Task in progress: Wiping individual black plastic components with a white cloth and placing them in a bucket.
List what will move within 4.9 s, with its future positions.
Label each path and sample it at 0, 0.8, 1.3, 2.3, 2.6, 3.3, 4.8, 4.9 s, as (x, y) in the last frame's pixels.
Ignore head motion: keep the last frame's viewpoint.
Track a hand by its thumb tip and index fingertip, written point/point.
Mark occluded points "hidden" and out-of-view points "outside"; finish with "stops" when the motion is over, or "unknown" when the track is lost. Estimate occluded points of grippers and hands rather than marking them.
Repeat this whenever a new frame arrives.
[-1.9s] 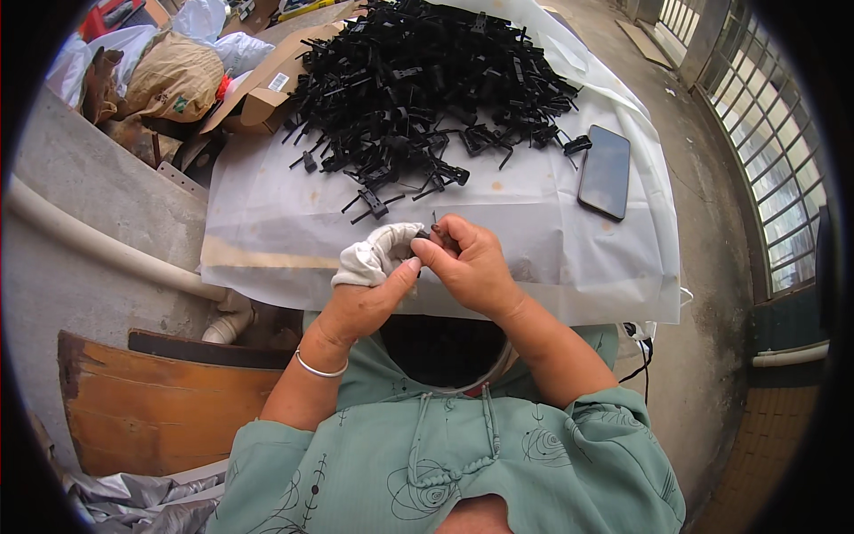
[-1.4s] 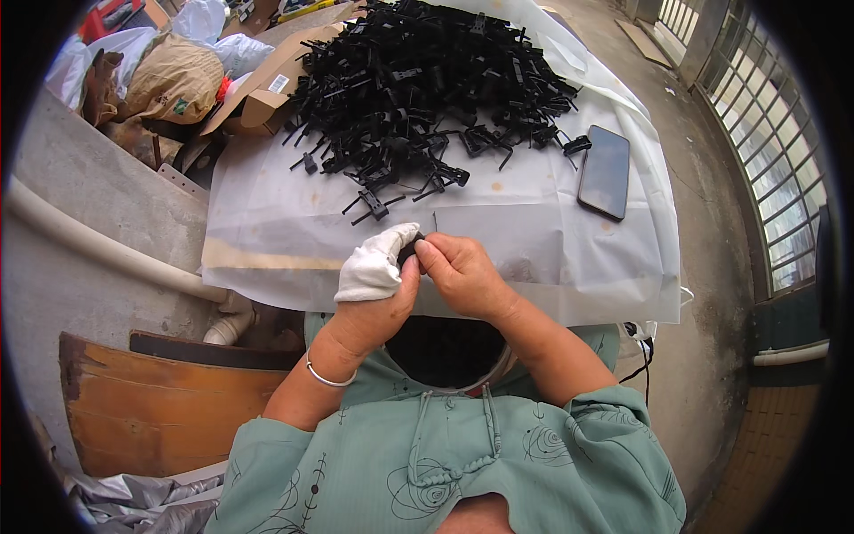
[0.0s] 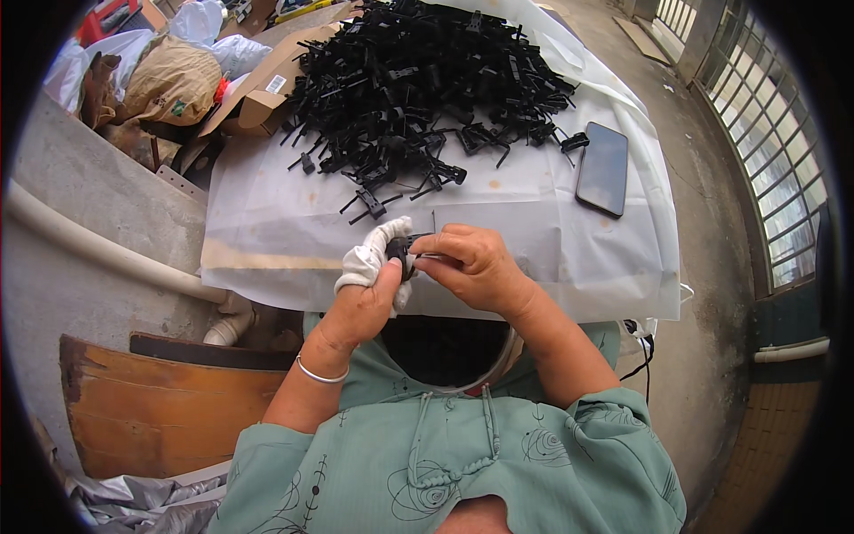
black plastic component with prongs: (412, 219) (412, 219) (412, 219) (411, 242) (418, 253) (394, 247) hidden hidden
left hand: (400, 259)/(407, 229) (406, 282)/(420, 255) (400, 281)/(405, 259) (407, 248)/(409, 229) (415, 266)/(419, 241) (405, 259)/(394, 229) (361, 223)/(359, 204) (360, 206)/(358, 189)
right hand: (424, 262)/(419, 245) (419, 260)/(425, 273) (403, 276)/(410, 281) (406, 297)/(408, 280) (423, 249)/(437, 251) (429, 265)/(434, 263) (442, 252)/(456, 263) (433, 255)/(450, 258)

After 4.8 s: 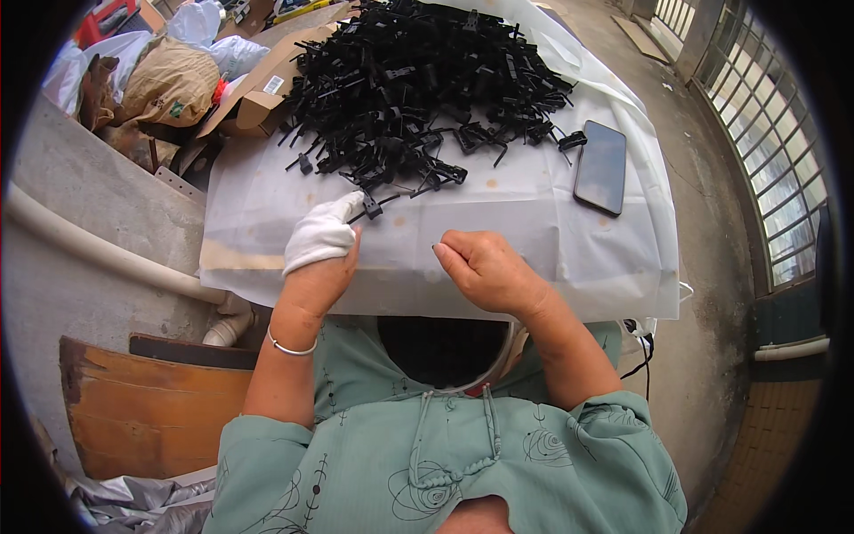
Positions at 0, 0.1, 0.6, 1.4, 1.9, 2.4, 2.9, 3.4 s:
black plastic component with prongs: hidden hidden (448, 218) (427, 250) (419, 252) (419, 251) (391, 234) (412, 251)
black plastic component with prongs: (370, 204) (368, 203) (402, 216) stops
left hand: (359, 223)/(357, 204) (358, 206)/(357, 190) (388, 227)/(390, 216) (420, 253)/(424, 236) (421, 260)/(420, 231) (427, 266)/(422, 236) (394, 244)/(393, 221) (418, 265)/(429, 241)
right hand: (440, 251)/(454, 262) (430, 254)/(448, 257) (453, 232)/(457, 212) (428, 253)/(440, 244) (428, 256)/(436, 270) (427, 256)/(433, 271) (425, 258)/(431, 261) (433, 254)/(443, 257)

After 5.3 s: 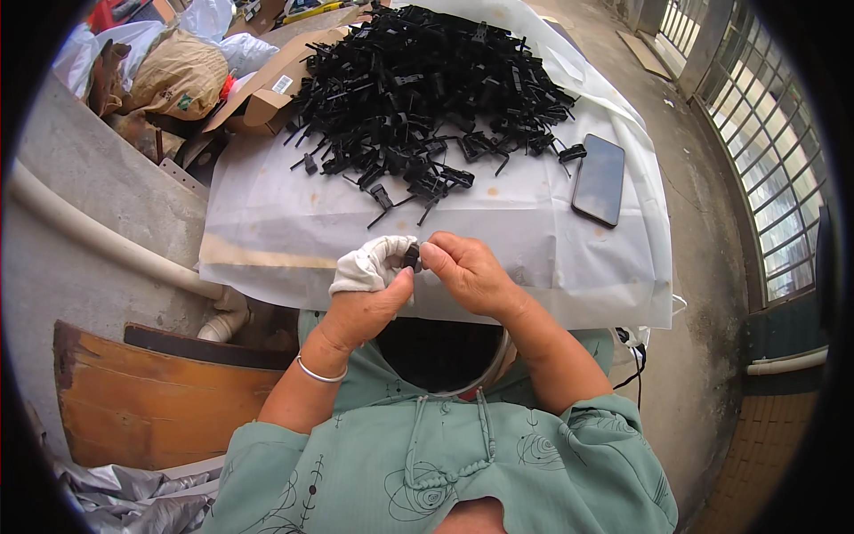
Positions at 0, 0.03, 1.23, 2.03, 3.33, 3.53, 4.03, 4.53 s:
black plastic component with prongs: (411, 256) (411, 256) (387, 241) (402, 277) hidden hidden hidden hidden
black plastic component with prongs: (380, 196) (380, 196) (380, 196) (380, 196) (425, 239) (432, 236) (431, 244) (429, 252)
left hand: (411, 272)/(416, 250) (410, 271)/(416, 249) (393, 243)/(394, 220) (410, 288)/(413, 268) (419, 226)/(420, 231) (420, 228)/(426, 228) (429, 255)/(432, 236) (426, 266)/(422, 236)
right hand: (418, 251)/(432, 267) (420, 251)/(432, 268) (431, 263)/(430, 251) (412, 275)/(418, 286) (420, 258)/(434, 250) (413, 271)/(431, 263) (432, 249)/(448, 242) (428, 258)/(433, 273)

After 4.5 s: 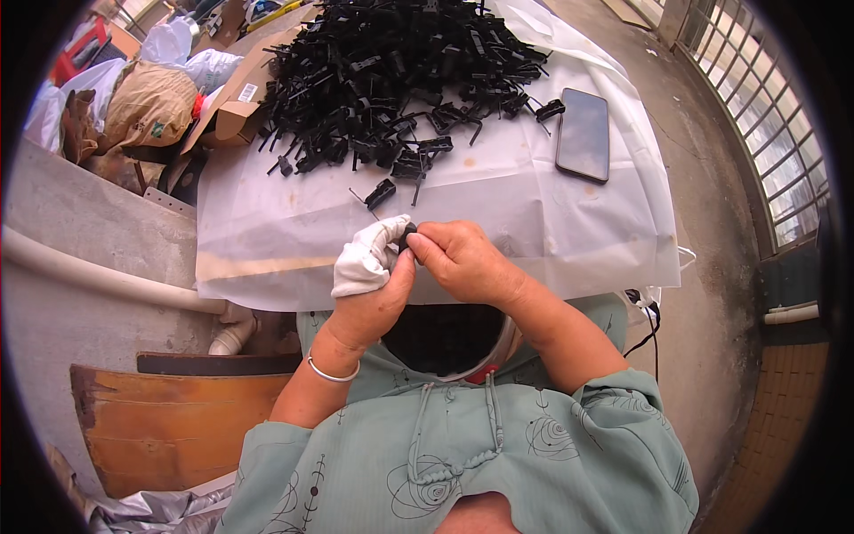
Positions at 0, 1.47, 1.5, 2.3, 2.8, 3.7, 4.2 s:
black plastic component with prongs: (407, 238) (405, 281) (410, 279) hidden hidden hidden hidden
black plastic component with prongs: (380, 194) (380, 194) (380, 194) (412, 239) (407, 242) (379, 231) (390, 245)
left hand: (411, 251)/(403, 221) (408, 283)/(409, 252) (413, 287)/(413, 257) (416, 252)/(416, 225) (411, 254)/(406, 227) (390, 234)/(389, 211) (402, 256)/(406, 231)
right hand: (411, 243)/(420, 257) (415, 269)/(430, 275) (421, 273)/(438, 279) (412, 231)/(427, 237) (415, 236)/(428, 250) (423, 252)/(425, 241) (414, 253)/(422, 255)

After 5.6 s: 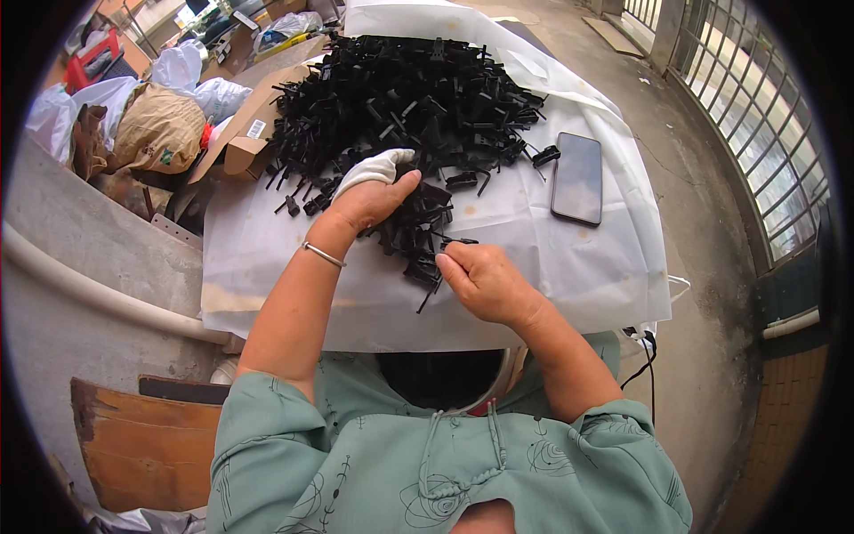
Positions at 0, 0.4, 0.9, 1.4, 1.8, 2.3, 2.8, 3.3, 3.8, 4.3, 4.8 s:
black plastic component with prongs: hidden (459, 250) (461, 250) (425, 301) (428, 297) (420, 300) (391, 293) (410, 315) (408, 340) hidden hidden
black plastic component with prongs: (422, 276) (422, 276) (422, 276) (422, 276) (422, 276) (422, 276) (422, 276) (422, 276) (422, 276) (409, 295) (422, 318)
left hand: (413, 173)/(406, 154) (353, 174)/(359, 158) (427, 270)/(440, 233) (427, 314)/(429, 285) (429, 315)/(428, 288) (423, 314)/(419, 287) (396, 298)/(395, 263) (421, 327)/(429, 298) (415, 348)/(419, 325) (402, 296)/(386, 276) (421, 315)/(425, 299)
right hand: (442, 259)/(456, 269) (477, 251)/(478, 234) (470, 259)/(474, 238) (430, 341)/(423, 317) (433, 293)/(447, 298) (429, 301)/(435, 318) (436, 309)/(435, 299) (430, 315)/(440, 314) (419, 334)/(430, 339) (444, 288)/(447, 282) (424, 298)/(437, 291)

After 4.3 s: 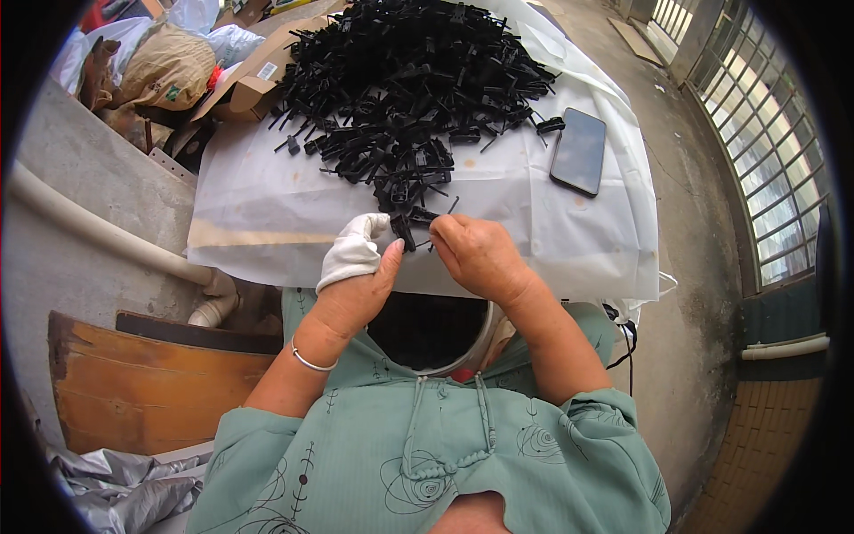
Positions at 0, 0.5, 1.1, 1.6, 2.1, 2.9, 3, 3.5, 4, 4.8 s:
black plastic component with prongs: (403, 232) (414, 255) (403, 247) (382, 239) (394, 250) hidden hidden hidden hidden hidden
black plastic component with prongs: (423, 216) (423, 216) (423, 216) (423, 216) (423, 216) (423, 216) (425, 222) (423, 244) (410, 242) (409, 249)
left hand: (394, 238)/(381, 218) (411, 259)/(417, 244) (406, 262)/(406, 234) (393, 250)/(388, 223) (401, 269)/(412, 251) (399, 270)/(395, 244) (402, 248)/(394, 225) (416, 254)/(421, 232) (409, 254)/(410, 228) (418, 262)/(425, 233)
right hand: (437, 238)/(441, 231) (416, 242)/(429, 238) (407, 252)/(414, 268) (418, 268)/(422, 262) (417, 258)/(429, 265) (457, 208)/(464, 206) (460, 218)/(463, 214) (423, 240)/(440, 240) (417, 243)/(427, 260) (415, 258)/(423, 251)

